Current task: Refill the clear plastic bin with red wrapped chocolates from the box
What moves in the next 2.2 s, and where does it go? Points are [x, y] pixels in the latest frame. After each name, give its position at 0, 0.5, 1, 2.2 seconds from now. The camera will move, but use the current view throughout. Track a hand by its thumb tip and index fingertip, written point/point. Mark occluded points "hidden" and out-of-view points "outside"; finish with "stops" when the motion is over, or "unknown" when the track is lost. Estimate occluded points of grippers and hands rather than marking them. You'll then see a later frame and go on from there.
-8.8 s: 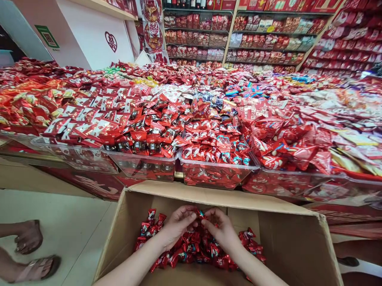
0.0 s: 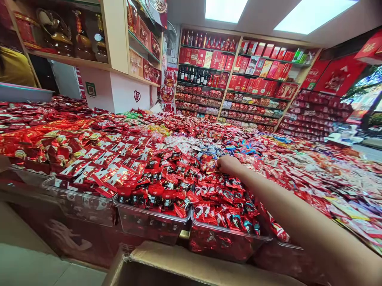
right hand: [221, 168]/[220, 167] [226, 165]/[227, 165] outside outside

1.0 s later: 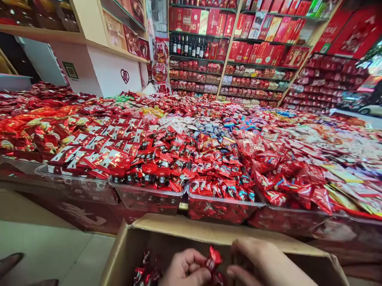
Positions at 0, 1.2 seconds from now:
red wrapped chocolate: [213, 260] [231, 264]
left hand: [211, 266]/[209, 267] [228, 269]/[221, 262]
right hand: [231, 262]/[234, 264] [244, 278]/[242, 256]

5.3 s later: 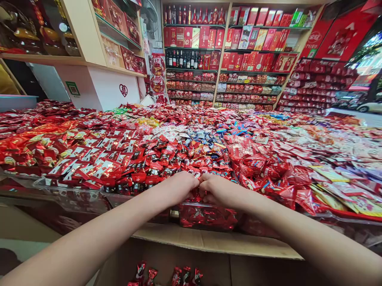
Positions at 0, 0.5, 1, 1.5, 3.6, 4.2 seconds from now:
left hand: [191, 194]/[194, 195] [193, 197]/[199, 193] [201, 200]/[204, 192] [203, 201]/[205, 190] outside [199, 284]/[201, 269]
right hand: [208, 198]/[205, 201] [208, 197]/[205, 199] [219, 199]/[212, 193] [231, 200]/[225, 191] outside outside/[201, 279]

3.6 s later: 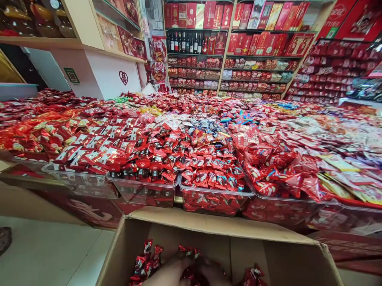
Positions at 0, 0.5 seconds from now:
left hand: [189, 282]/[197, 271] [201, 260]/[203, 248]
right hand: outside/[191, 283] [204, 266]/[202, 256]

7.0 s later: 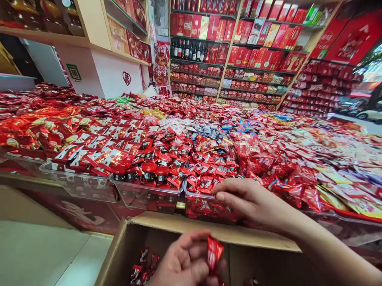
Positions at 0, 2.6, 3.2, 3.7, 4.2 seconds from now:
red wrapped chocolate: hidden hidden [218, 275] [209, 267] [208, 263]
red wrapped chocolate: hidden hidden outside [201, 283] [197, 284]
left hand: [208, 266]/[208, 236] outside/[201, 276] [210, 276]/[204, 279] [206, 265]/[202, 272] [202, 261]/[203, 264]

